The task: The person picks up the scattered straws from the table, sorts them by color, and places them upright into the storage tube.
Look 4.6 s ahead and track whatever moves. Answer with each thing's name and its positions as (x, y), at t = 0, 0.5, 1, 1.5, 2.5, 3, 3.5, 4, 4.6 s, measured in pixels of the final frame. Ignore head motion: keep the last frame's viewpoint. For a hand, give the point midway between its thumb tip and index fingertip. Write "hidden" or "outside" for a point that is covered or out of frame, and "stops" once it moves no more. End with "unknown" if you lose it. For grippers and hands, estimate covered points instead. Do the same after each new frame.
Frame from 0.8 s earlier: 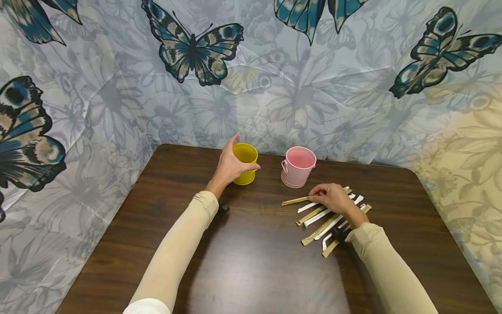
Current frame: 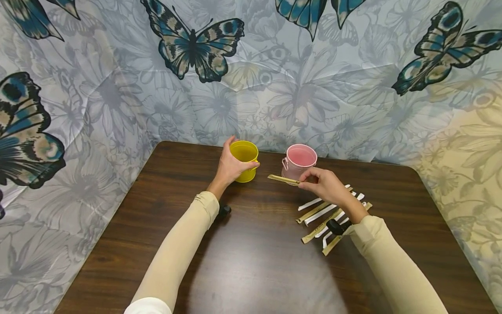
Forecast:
brown paper-wrapped straw: (302, 184) (282, 159) (254, 139) (234, 130) (227, 147) stops
right hand: (307, 184) (286, 161) (259, 139) (239, 132) (250, 147) (279, 166) (307, 189) (324, 202) (330, 209)

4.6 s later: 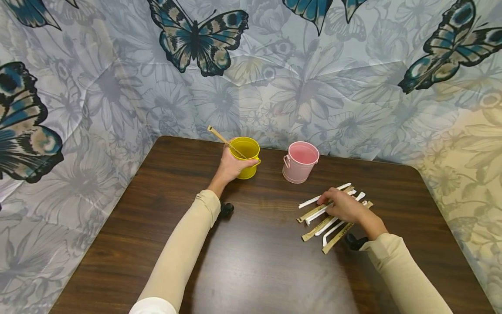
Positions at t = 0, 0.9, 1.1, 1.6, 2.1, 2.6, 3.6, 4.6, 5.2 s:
brown paper-wrapped straw: (325, 205) (328, 206) (327, 205) (322, 194) (299, 170) (268, 144) (235, 129) (228, 144) (228, 144)
right hand: (331, 208) (329, 208) (329, 207) (323, 195) (303, 172) (274, 147) (239, 130) (260, 152) (302, 181)

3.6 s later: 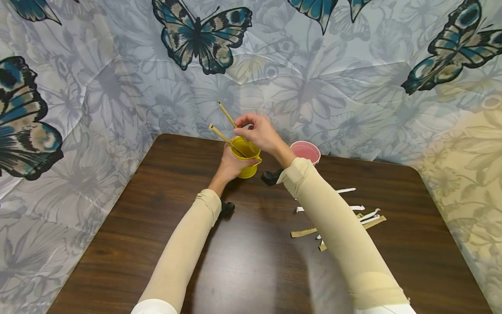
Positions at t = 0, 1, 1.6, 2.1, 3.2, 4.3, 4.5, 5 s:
brown paper-wrapped straw: (237, 128) (229, 143) stops
brown paper-wrapped straw: (312, 230) (312, 230) (312, 230) (312, 230) (333, 233) (328, 213) (329, 204) (313, 173)
right hand: (241, 129) (262, 151) (303, 181) (326, 200) (337, 231) (332, 214) (332, 205) (317, 175)

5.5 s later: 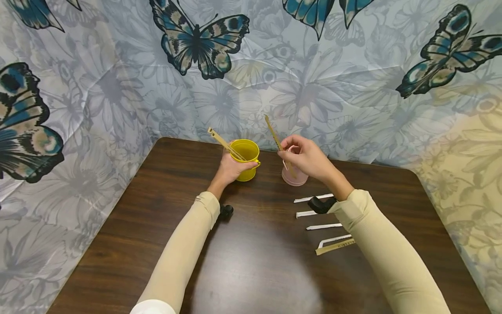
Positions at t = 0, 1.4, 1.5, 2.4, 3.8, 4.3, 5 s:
brown paper-wrapped straw: (281, 148) (237, 129) (237, 130) (230, 140) stops
brown paper-wrapped straw: (351, 242) (351, 242) (351, 242) (351, 242) (351, 242) (351, 242) (339, 238)
right hand: (288, 153) (242, 130) (242, 130) (246, 139) (327, 209) (347, 235) (348, 244)

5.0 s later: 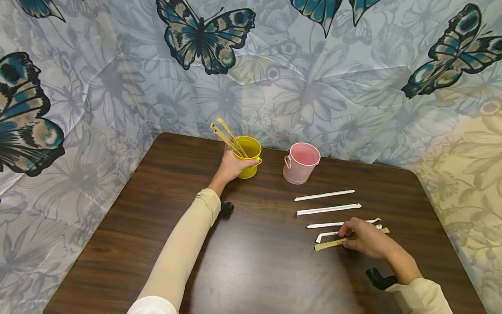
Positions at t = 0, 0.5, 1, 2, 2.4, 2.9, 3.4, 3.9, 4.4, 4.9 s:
brown paper-wrapped straw: (350, 240) (350, 241) (348, 240) (307, 176) (276, 160) (257, 124) (241, 124) (239, 130) (233, 138) (233, 138)
right hand: (350, 243) (350, 244) (346, 242) (310, 176) (280, 159) (262, 121) (245, 120) (244, 131) (256, 140) (287, 173)

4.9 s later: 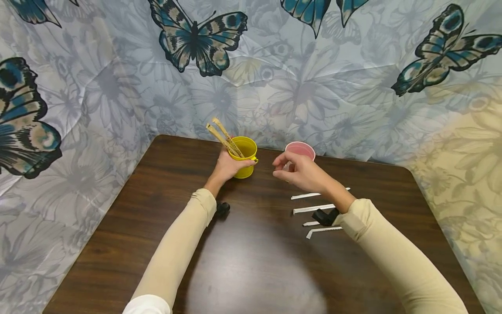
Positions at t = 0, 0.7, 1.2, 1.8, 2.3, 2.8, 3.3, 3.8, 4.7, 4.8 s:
white paper-wrapped straw: (318, 194) (318, 194) (318, 194) (328, 191) (327, 195) (326, 194) (329, 192) (339, 178) (321, 121) (318, 119)
left hand: (248, 147) (245, 156) (283, 162) (301, 153) (306, 154) (308, 152) (309, 156) stops
right hand: (281, 171) (326, 196) (326, 194) (322, 194) (322, 198) (322, 197) (324, 196) (334, 185) (315, 124) (313, 122)

